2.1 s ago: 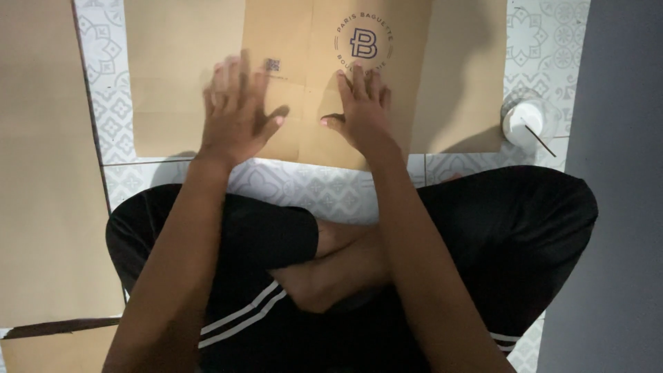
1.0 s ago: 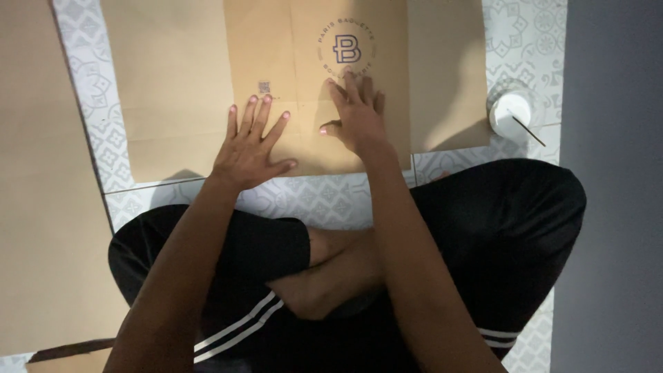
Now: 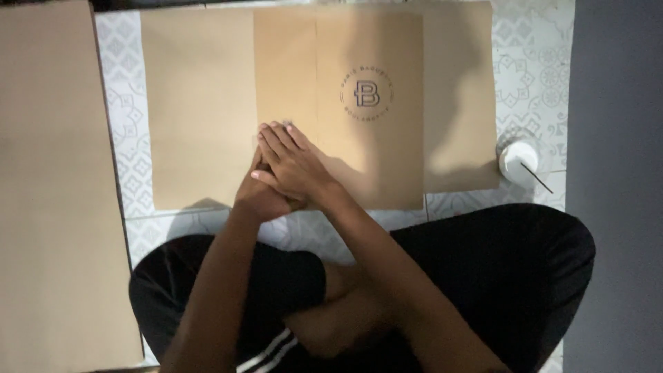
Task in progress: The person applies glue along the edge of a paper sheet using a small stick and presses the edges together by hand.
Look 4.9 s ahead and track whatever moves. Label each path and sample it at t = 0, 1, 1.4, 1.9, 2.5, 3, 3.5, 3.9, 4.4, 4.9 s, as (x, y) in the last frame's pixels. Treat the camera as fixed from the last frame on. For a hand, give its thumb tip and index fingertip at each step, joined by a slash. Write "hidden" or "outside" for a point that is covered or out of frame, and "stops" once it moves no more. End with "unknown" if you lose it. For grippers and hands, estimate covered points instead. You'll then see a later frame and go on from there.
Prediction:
brown paper bag sheet with Paris Baguette logo: (321, 110) (321, 110) (321, 110) (321, 110) (321, 104) (323, 106) (307, 104) (310, 107) (312, 112) (312, 112)
thin glue applicator stick: (536, 177) (536, 177) (536, 177) (536, 177) (536, 177) (536, 177) (536, 177) (536, 174) (536, 170) (562, 157)
left hand: (306, 200)/(300, 149) (312, 201)/(308, 150) (314, 199)/(306, 148) (309, 198)/(308, 147) (324, 173)/(299, 132) (281, 164)/(267, 141) (208, 174)/(180, 151) (218, 171)/(202, 134) (290, 183)/(293, 153) (293, 184)/(295, 153)
right hand: (249, 176)/(255, 136) (251, 46)/(273, 10) (277, 49)/(304, 13) (365, 131)/(372, 99) (389, 186)/(408, 145) (402, 187)/(409, 158) (407, 185)/(413, 160) (517, 167)/(513, 158) (534, 200)/(539, 186) (576, 162)/(572, 160)

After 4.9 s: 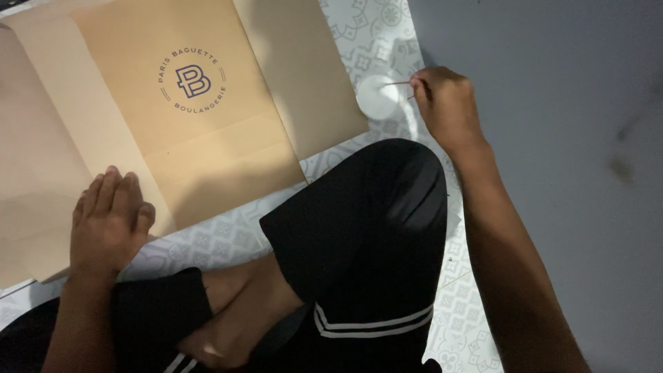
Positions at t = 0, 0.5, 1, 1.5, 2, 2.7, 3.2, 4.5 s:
thin glue applicator stick: (403, 83) (402, 92) (401, 93) (412, 80) (300, 26) (173, 149) (173, 152) (170, 154)
right hand: (416, 83)/(412, 82) (423, 91)/(409, 94) (426, 94)/(415, 95) (429, 86)/(426, 88) (317, 39)/(320, 43) (185, 139)/(192, 152) (184, 144)/(187, 151) (181, 143)/(185, 149)

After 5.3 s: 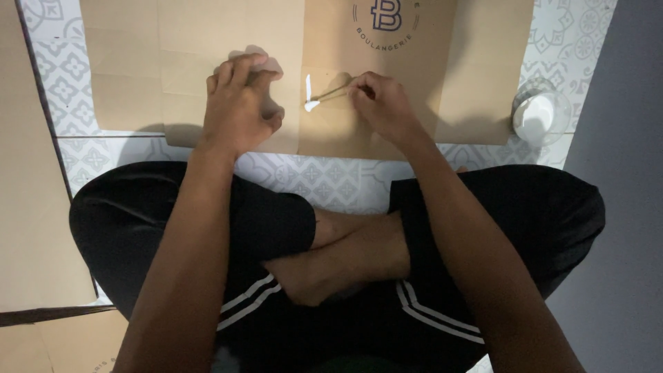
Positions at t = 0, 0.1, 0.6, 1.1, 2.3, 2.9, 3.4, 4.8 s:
thin glue applicator stick: (334, 95) (335, 90) (333, 99) (331, 112) (329, 121) (327, 130) (329, 123) (332, 104)
right hand: (353, 91)/(348, 99) (356, 87)/(349, 94) (351, 92)/(345, 99) (348, 106)/(344, 111) (347, 113)/(347, 120) (345, 122)/(343, 129) (346, 115)/(346, 124) (353, 100)/(349, 108)

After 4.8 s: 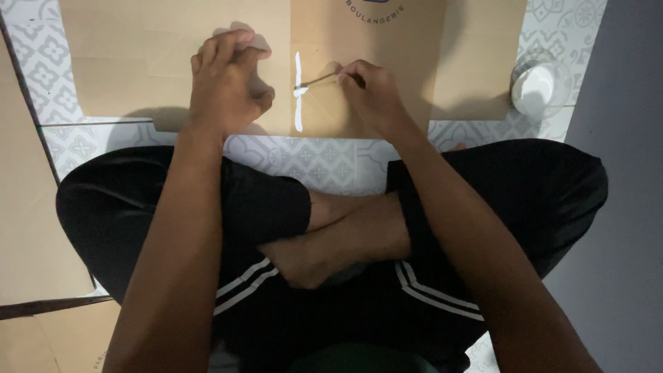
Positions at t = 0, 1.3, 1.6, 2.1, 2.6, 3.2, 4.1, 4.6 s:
thin glue applicator stick: (322, 82) (324, 41) (327, 47) (328, 38) (329, 37) (332, 23) stops
right hand: (344, 76)/(340, 86) (344, 33)/(344, 49) (344, 40)/(341, 50) (346, 30)/(347, 48) (347, 30)/(346, 44) (355, 19)/(348, 29) (351, 10)/(349, 30) (351, 19)/(346, 27)

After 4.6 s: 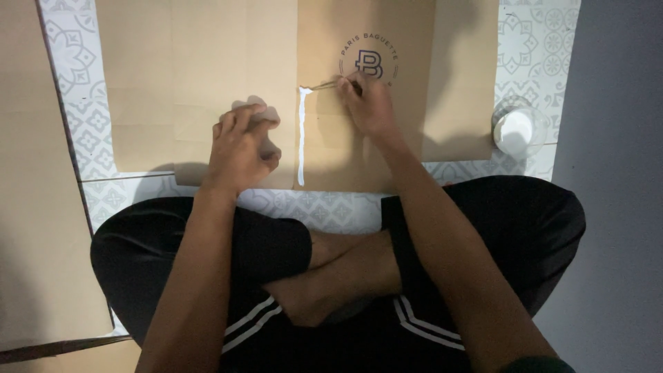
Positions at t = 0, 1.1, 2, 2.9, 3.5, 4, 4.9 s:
thin glue applicator stick: (325, 87) (336, 57) (332, 85) (336, 67) (338, 57) (336, 63) (337, 52)
right hand: (343, 83)/(340, 89) (355, 57)/(359, 72) (349, 79)/(345, 78) (352, 67)/(349, 68) (359, 58)/(354, 63) (356, 56)/(351, 62) (358, 49)/(353, 54)

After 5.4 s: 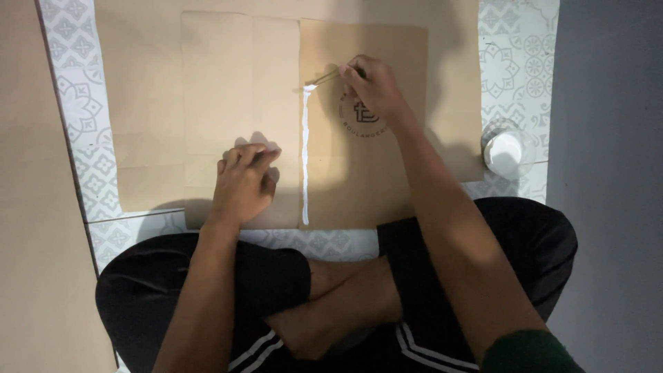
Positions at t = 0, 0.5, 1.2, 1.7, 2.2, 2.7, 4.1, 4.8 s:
thin glue applicator stick: (327, 80) (324, 80) (325, 84) (327, 74) (327, 58) (329, 59) (332, 46) (331, 43)
right hand: (343, 67)/(348, 84) (338, 67)/(344, 84) (338, 71)/(344, 85) (342, 64)/(347, 78) (345, 49)/(346, 66) (346, 54)/(348, 64) (348, 35)/(350, 49) (344, 30)/(348, 43)

